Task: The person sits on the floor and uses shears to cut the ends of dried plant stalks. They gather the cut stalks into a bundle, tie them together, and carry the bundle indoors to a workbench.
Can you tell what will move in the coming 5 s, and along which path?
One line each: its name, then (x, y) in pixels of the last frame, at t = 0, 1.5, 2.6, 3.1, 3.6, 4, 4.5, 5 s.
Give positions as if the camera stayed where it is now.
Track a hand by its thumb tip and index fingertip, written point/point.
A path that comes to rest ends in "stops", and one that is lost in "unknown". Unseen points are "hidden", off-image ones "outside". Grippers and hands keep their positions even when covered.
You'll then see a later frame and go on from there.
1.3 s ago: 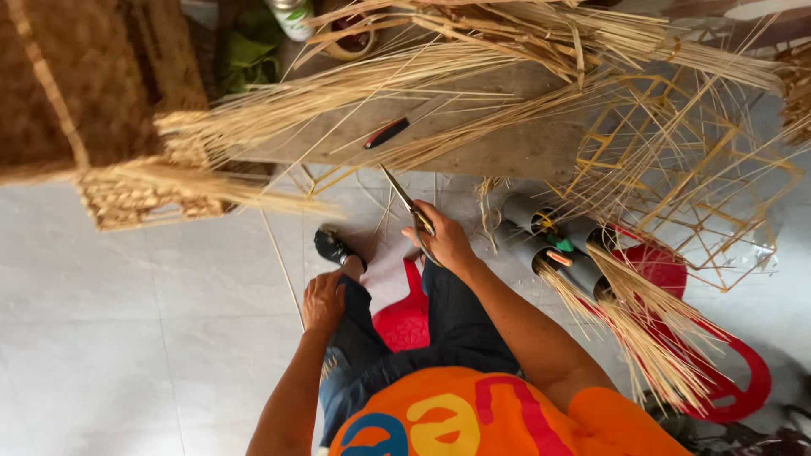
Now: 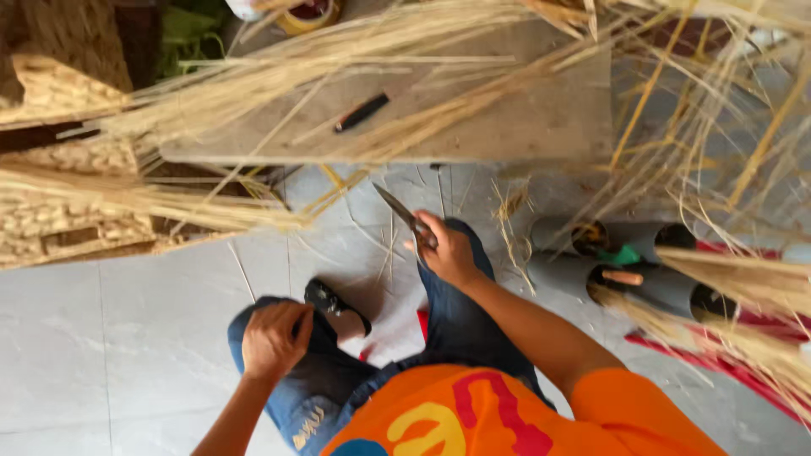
metal shears: (408, 219) (522, 109) stops
knife with black and red handle: (345, 123) (345, 123) (345, 123) (345, 123) (353, 94) (337, 42) (274, 157) (204, 279)
left hand: (310, 314)/(309, 310) (299, 307)/(298, 308) (250, 368)/(244, 367) (242, 386)/(238, 386) (231, 390)/(226, 388) (213, 420)/(210, 420) (215, 425)/(211, 425) outside
right hand: (407, 244)/(418, 213) (531, 121)/(534, 92) (322, 226)/(312, 219) (329, 148)/(322, 144) (351, 102)/(337, 93) (345, 41)/(337, 34) (246, 46)/(221, 35) (158, 223)/(161, 225)

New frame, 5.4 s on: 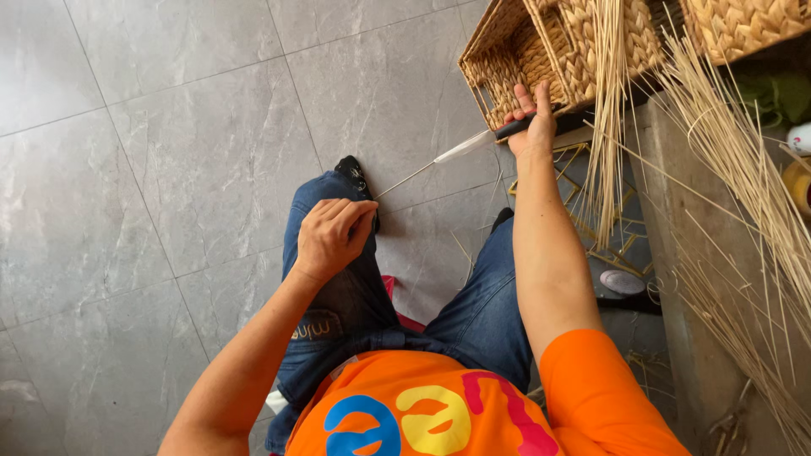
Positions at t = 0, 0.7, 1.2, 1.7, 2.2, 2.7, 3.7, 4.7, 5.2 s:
knife with black and red handle: (497, 134) (497, 104) (469, 150) (453, 216) (442, 256) (443, 262) (468, 288) (484, 280) (502, 288)
woven rectangular basket: (596, 48) (587, 37) (530, 71) (473, 133) (449, 177) (442, 208) stops
left hand: (371, 210)/(371, 205) (350, 211)/(350, 207) (353, 208)/(353, 205) (343, 212)/(342, 210) (336, 217)/(336, 216) (373, 209)/(373, 185) (443, 296)/(444, 286) outside unknown
right hand: (552, 76)/(533, 78) (574, 63)/(563, 55) (533, 100)/(514, 104) (494, 157)/(487, 159) (478, 201)/(470, 201) (482, 209)/(473, 211) (518, 283)/(518, 256) (476, 301)/(473, 279) (491, 301)/(486, 280)

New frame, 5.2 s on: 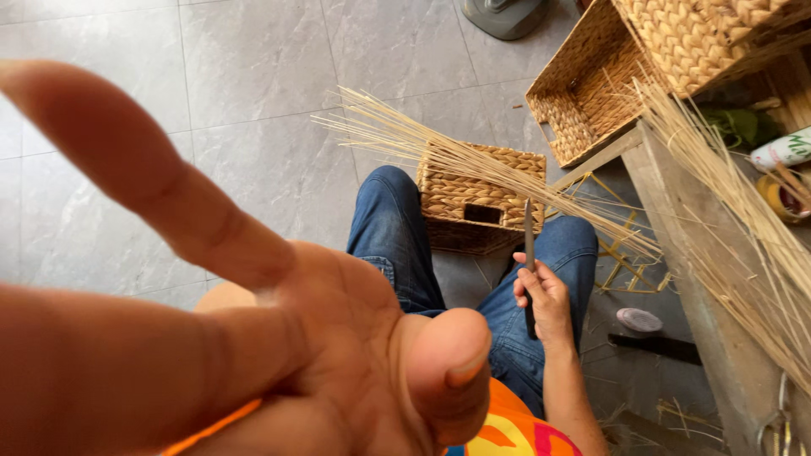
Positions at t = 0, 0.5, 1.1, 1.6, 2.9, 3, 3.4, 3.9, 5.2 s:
knife with black and red handle: (530, 263) (528, 264) (543, 284) (543, 253) (589, 262) (655, 274) (648, 267) (640, 260) (647, 344)
bundle of thin dried stalks: (479, 166) (479, 166) (479, 166) (477, 177) (456, 190) (452, 187) (454, 190) (453, 192) (446, 189)
left hand: (370, 361)/(316, 387) (318, 321)/(280, 345) (387, 119)/(394, 101) (467, 167)/(471, 165) (448, 195)/(455, 180) (443, 193)/(452, 178) (440, 194)/(450, 182) stops
right hand: (522, 272)/(515, 258) (519, 273)/(513, 259) (553, 271)/(529, 259) (548, 249)/(531, 238) (597, 255)/(589, 239) (650, 264)/(653, 249) (688, 255)/(706, 247) (638, 245)/(636, 237) (652, 321)/(653, 314)

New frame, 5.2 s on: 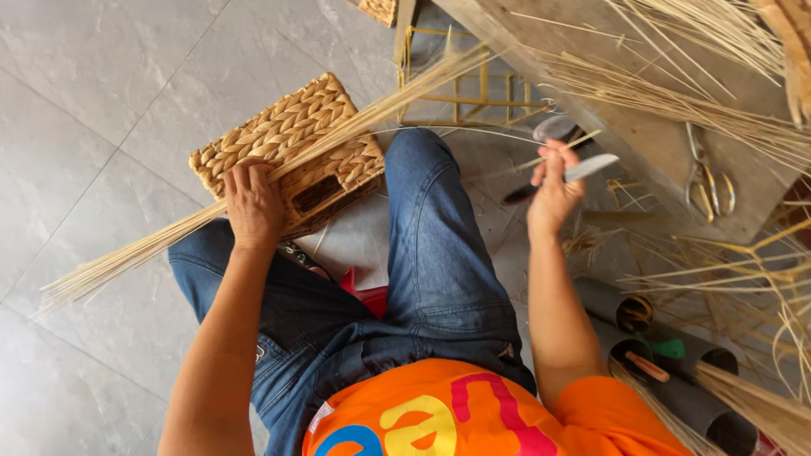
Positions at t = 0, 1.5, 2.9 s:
knife with black and red handle: (563, 177) (561, 134) (558, 110)
bundle of thin dried stalks: (272, 175) (442, 214) (283, 171)
left hand: (272, 181)/(268, 169) (433, 218)/(443, 230) (290, 166)/(311, 167)
right hand: (555, 151)/(553, 143) (553, 79)/(543, 69) (546, 74)/(536, 79)

